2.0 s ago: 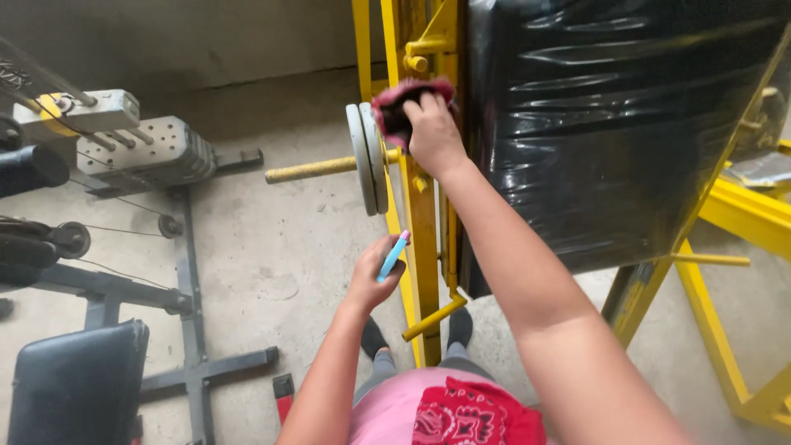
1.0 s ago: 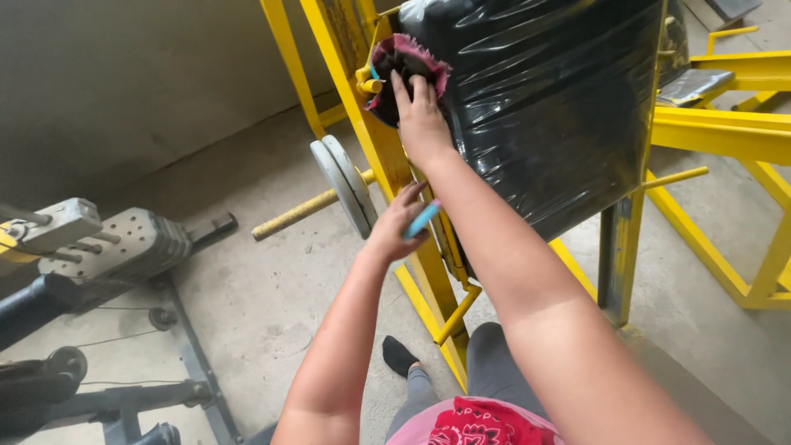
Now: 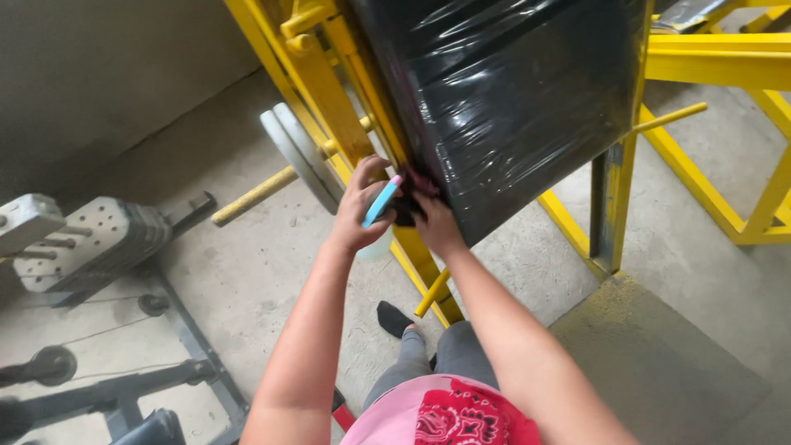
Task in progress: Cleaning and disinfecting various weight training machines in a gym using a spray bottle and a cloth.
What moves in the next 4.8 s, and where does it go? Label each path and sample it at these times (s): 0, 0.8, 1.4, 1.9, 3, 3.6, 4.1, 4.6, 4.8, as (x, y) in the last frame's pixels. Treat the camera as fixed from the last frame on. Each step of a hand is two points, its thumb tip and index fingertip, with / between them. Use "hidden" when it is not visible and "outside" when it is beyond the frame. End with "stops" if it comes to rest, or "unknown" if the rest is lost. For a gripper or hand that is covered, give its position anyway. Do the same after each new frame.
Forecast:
white spray bottle with blue trigger head: (377, 213) (391, 240) (446, 333) (303, 263) (178, 57) outside outside outside outside
dark cloth with pink edging: (417, 195) (451, 277) (466, 306) (326, 212) outside outside outside outside outside
left hand: (389, 214)/(396, 192) (396, 242)/(402, 219) (458, 340)/(448, 327) (319, 264)/(322, 238) (191, 52)/(189, 18) outside outside outside outside
right hand: (414, 214)/(415, 190) (449, 263)/(437, 270) (482, 305)/(460, 294) (334, 207)/(323, 193) outside outside outside outside outside

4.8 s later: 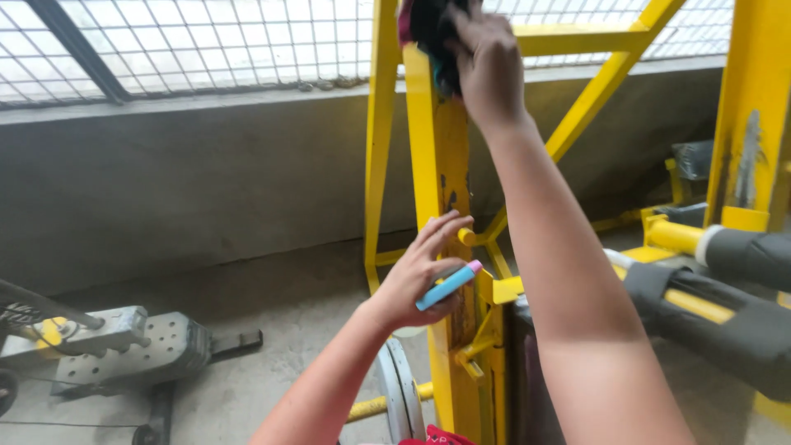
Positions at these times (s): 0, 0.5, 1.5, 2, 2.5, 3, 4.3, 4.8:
white spray bottle with blue trigger head: (438, 297) (446, 294) (437, 297) (433, 307) (440, 312) (438, 307) (445, 307) (455, 320)
dark cloth with pink edging: (435, 37) (474, 191) (464, 159) (478, 269) (590, 262) (502, 278) (510, 271) (552, 307)
left hand: (452, 296)/(471, 273) (458, 299)/(478, 271) (452, 290)/(475, 270) (454, 298)/(466, 285) (456, 306)/(470, 297) (457, 301)/(474, 290) (461, 305)/(478, 290) (474, 307)/(495, 286)
right hand: (457, 40)/(453, 18) (488, 212)/(480, 188) (482, 167)/(467, 143) (489, 275)/(479, 253) (604, 279)/(595, 255) (503, 266)/(502, 264) (501, 267)/(496, 266) (544, 330)/(537, 309)

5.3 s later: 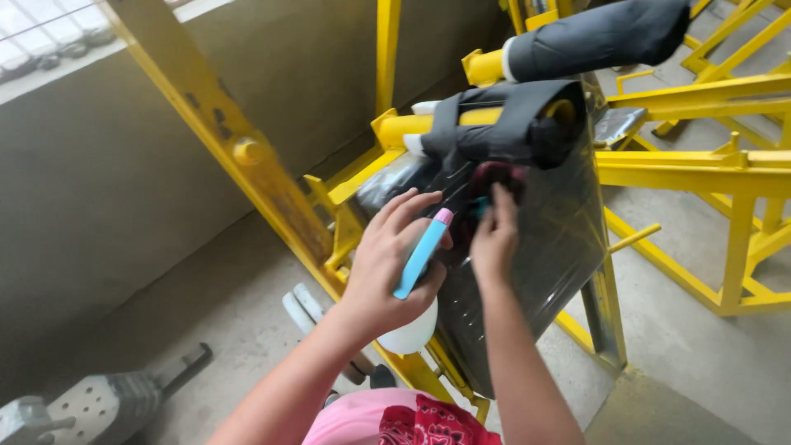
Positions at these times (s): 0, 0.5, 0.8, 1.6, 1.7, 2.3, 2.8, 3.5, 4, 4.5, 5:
white spray bottle with blue trigger head: (413, 282) (409, 254) (406, 243) (406, 245) (405, 248) (291, 239) (177, 195) (182, 163) (159, 148) (144, 116) (152, 109)
dark cloth with pink edging: (494, 192) (485, 182) (486, 81) (492, 210) (472, 227) (346, 192) (236, 103) (201, 109) (233, 105) outside outside
left hand: (434, 267)/(442, 237) (430, 234)/(433, 218) (427, 225)/(425, 212) (427, 225)/(427, 214) (428, 232)/(427, 219) (300, 219)/(302, 190) (191, 157)/(190, 140) (213, 158)/(178, 106) (174, 130)/(164, 105) (162, 105)/(151, 63) (173, 99)/(163, 64)
right hand: (486, 209)/(492, 183) (489, 166)/(487, 147) (498, 117)/(506, 103) (483, 228)/(494, 203) (467, 244)/(476, 218) (380, 207)/(374, 176) (245, 129)/(217, 102) (229, 117)/(207, 94) (256, 83)/(247, 67) (102, 20)/outside (127, 15)/outside

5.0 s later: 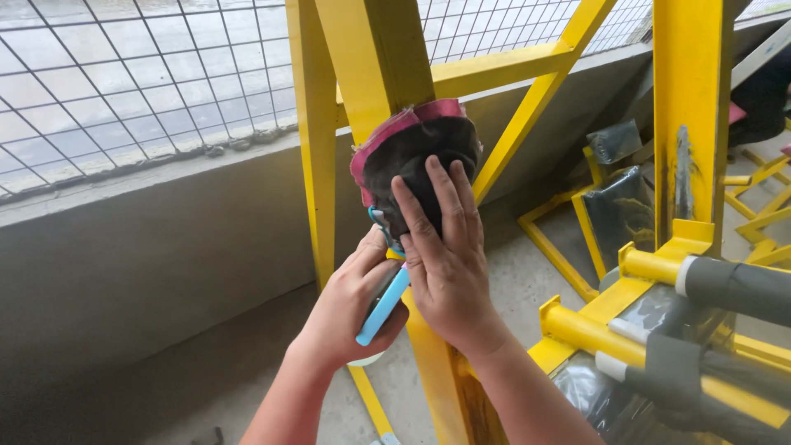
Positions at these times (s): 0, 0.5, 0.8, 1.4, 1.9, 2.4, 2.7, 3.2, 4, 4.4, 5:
white spray bottle with blue trigger head: (377, 316) (379, 311) (365, 322) (326, 324) (251, 290) (241, 286) (237, 282) (248, 262) (268, 241) (225, 234) (189, 232)
dark cloth with pink edging: (418, 167) (429, 171) (415, 181) (406, 206) (374, 110) (413, 289) (447, 291) (425, 208) (396, 100) (380, 38) (327, 172)
left hand: (400, 307)/(406, 272) (401, 309)/(415, 265) (384, 319)/(396, 271) (351, 328)/(365, 288) (282, 278)/(291, 246) (275, 274)/(281, 251) (268, 267)/(273, 247) (274, 242)/(280, 221) (291, 218)/(295, 199) (248, 213)/(252, 194) (213, 214)/(220, 191)
right hand: (407, 235)/(397, 183) (428, 242)/(415, 198) (410, 253)/(397, 211) (401, 264)/(408, 215) (370, 157)/(359, 90) (393, 313)/(403, 278) (408, 290)/(412, 256) (366, 217)/(367, 177) (340, 130)/(326, 106) (324, 67)/(305, 53) (299, 192)/(295, 170)

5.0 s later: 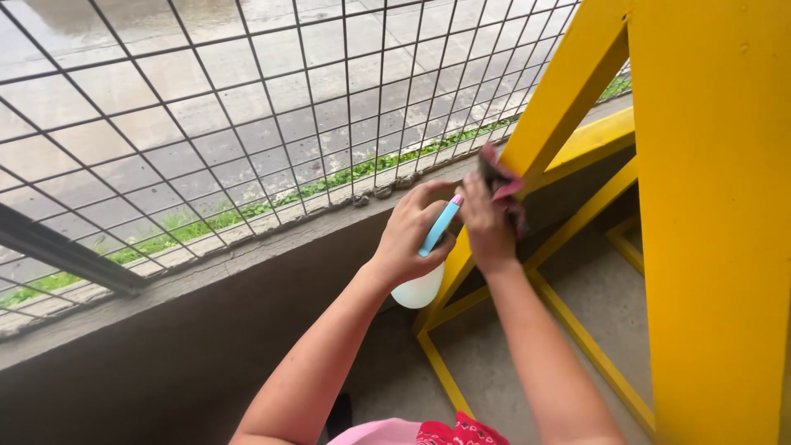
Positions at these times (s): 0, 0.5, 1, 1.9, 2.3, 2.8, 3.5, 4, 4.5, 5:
white spray bottle with blue trigger head: (428, 253) (424, 250) (435, 247) (431, 244) (426, 240) (432, 259) (502, 315) (557, 355) (551, 318) (540, 308)
dark cloth with pink edging: (501, 188) (517, 179) (577, 88) (611, 46) (501, 204) (708, 151) (698, 269) (677, 367) (683, 368) (672, 318)
left hand: (449, 237)/(455, 216) (444, 238)/(452, 223) (455, 242)/(465, 223) (450, 235)/(464, 217) (448, 236)/(461, 214) (453, 262)/(481, 248) (549, 320)/(557, 304) (608, 361)/(619, 341) (587, 324)/(604, 324) (555, 322)/(589, 323)
right hand: (470, 207)/(467, 186) (484, 203)/(475, 185) (526, 116)/(514, 90) (581, 68)/(571, 34) (485, 221)/(474, 199) (611, 167)/(648, 129) (627, 281)/(730, 264) (626, 373)/(716, 367) (621, 360)/(707, 368) (635, 332)/(666, 315)

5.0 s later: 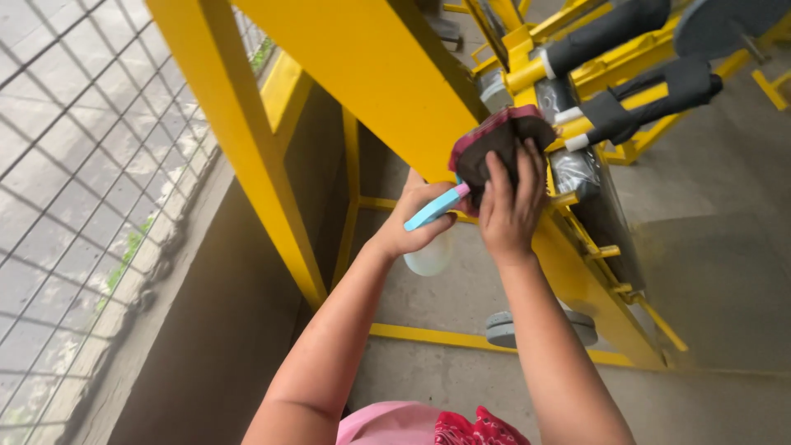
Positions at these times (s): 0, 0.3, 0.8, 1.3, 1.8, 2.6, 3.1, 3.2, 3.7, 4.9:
white spray bottle with blue trigger head: (431, 230) (420, 219) (423, 215) (424, 218) (422, 219) (405, 211) (412, 220) (403, 217) (382, 186) (374, 166)
dark cloth with pink edging: (498, 151) (516, 193) (556, 228) (548, 222) (531, 234) outside (496, 152) (510, 168) (483, 133) outside
left hand: (448, 227)/(465, 205) (432, 213)/(446, 198) (428, 204)/(442, 194) (430, 201)/(441, 196) (428, 208)/(439, 197) (416, 208)/(435, 189) (427, 211)/(444, 196) (421, 203)/(436, 186) (392, 159)/(407, 150) (376, 150)/(397, 129)
right hand: (491, 181)/(494, 153) (506, 216)/(495, 198) (548, 247)/(555, 227) (545, 238)/(563, 219) (532, 234)/(546, 215) outside (506, 163)/(503, 136) (519, 177)/(517, 154) (492, 141)/(486, 113) (384, 33)/outside

